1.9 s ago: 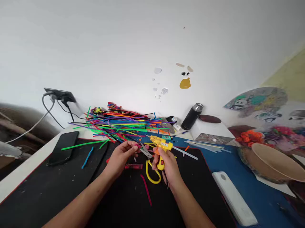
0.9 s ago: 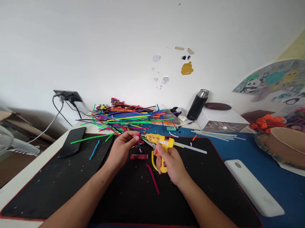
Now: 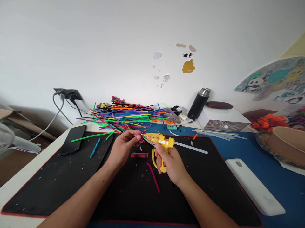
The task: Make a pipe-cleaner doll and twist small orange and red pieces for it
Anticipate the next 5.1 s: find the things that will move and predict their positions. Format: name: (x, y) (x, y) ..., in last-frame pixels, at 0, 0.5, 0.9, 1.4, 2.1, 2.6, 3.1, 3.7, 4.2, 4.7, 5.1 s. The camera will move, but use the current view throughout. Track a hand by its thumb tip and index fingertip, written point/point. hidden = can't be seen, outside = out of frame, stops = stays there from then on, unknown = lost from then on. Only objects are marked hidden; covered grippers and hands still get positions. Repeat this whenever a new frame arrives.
right hand: (157, 142)/(156, 156) (157, 142)/(157, 157) (156, 143)/(158, 159) (156, 143)/(158, 158) (156, 143)/(158, 160) (155, 143)/(159, 163) stops

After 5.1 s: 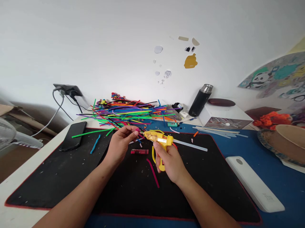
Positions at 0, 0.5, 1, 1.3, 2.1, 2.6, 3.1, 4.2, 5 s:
yellow hot glue gun: (160, 141) (160, 141) (160, 140) (160, 141) (164, 137) (191, 155) (197, 160) stops
small pink pipe-cleaner hat: (137, 130) (137, 130) (136, 130) (136, 129) (136, 130) (138, 133) (140, 135) (146, 152) (147, 150)
left hand: (140, 132)/(137, 131) (140, 132)/(137, 131) (139, 131)/(137, 130) (139, 131)/(137, 130) (139, 130)/(138, 130) (139, 133)/(139, 133) (140, 136)/(141, 135) (145, 152)/(146, 150) (121, 123)/(125, 122)
right hand: (154, 141)/(158, 161) (154, 140)/(159, 161) (154, 140)/(159, 159) (153, 141)/(157, 159) (164, 133)/(155, 142) (194, 145)/(182, 153) (196, 158)/(186, 170) (147, 150)/(150, 156) (149, 149)/(150, 150)

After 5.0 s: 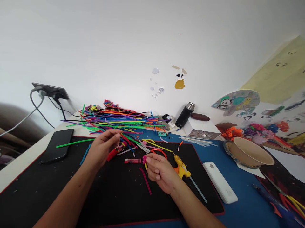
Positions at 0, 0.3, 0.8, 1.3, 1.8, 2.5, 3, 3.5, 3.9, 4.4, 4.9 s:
small pink pipe-cleaner hat: (144, 160) (151, 150) (143, 151) (143, 145) (146, 149) (145, 150) (144, 150) stops
red pipe-cleaner doll: (116, 151) (116, 151) (116, 151) (125, 152) (129, 156) stops
left hand: (121, 135)/(122, 133) (117, 149)/(113, 140) (115, 154)/(114, 149) (121, 155)/(123, 149) (124, 159)/(127, 152) (124, 160)/(127, 154) stops
right hand: (147, 159)/(146, 160) (154, 149)/(154, 153) (144, 150)/(146, 153) (144, 145)/(146, 149) (147, 147)/(149, 151) (145, 148)/(148, 151) stops

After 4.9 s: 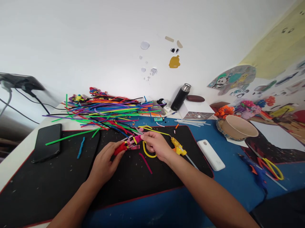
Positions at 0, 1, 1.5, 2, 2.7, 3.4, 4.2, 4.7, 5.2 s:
red pipe-cleaner doll: (127, 145) (129, 144) (131, 145) (132, 148) (132, 152) stops
left hand: (123, 150)/(124, 143) (126, 149)/(129, 139) (129, 151)/(130, 142) (132, 155)/(134, 152) (132, 154)/(135, 154) (133, 155)/(136, 154) (133, 154)/(136, 151) stops

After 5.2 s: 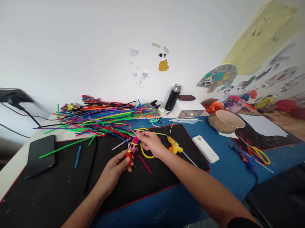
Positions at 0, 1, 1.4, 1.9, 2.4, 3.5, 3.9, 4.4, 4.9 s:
small pink pipe-cleaner hat: (136, 140) (135, 141) (135, 141) (136, 141) (135, 141) (134, 139) (118, 135) stops
red pipe-cleaner doll: (131, 153) (131, 154) (131, 154) (131, 154) (131, 154) (130, 152) (121, 149) stops
left hand: (132, 157)/(135, 153) (131, 157)/(134, 154) (132, 158)/(134, 154) (132, 158)/(134, 153) (132, 157)/(134, 152) (131, 157)/(133, 150) (124, 152)/(122, 147) stops
right hand: (137, 134)/(140, 138) (135, 136)/(140, 140) (135, 136)/(140, 140) (135, 136)/(141, 140) (135, 137)/(140, 141) (136, 132)/(138, 137) (139, 136)/(138, 141) (137, 142)/(136, 145) (136, 142)/(136, 146)

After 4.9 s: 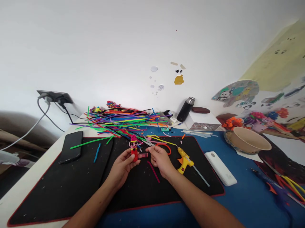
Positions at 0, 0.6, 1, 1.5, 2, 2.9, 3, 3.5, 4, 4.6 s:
small pink pipe-cleaner hat: (133, 138) (145, 144) stops
red pipe-cleaner doll: (134, 151) (143, 157) stops
left hand: (137, 154)/(135, 151) (143, 161)/(145, 157) (144, 162)/(145, 157) (143, 161)/(145, 156) (143, 162)/(144, 156) (143, 161)/(143, 155) stops
right hand: (148, 147)/(147, 151) (149, 136)/(149, 140) (146, 138)/(147, 142) (146, 138)/(147, 143) (144, 139)/(147, 143) (145, 140)/(148, 145) (145, 140)/(148, 145) (144, 140)/(148, 145) (148, 138)/(147, 140) (146, 139)/(148, 142)

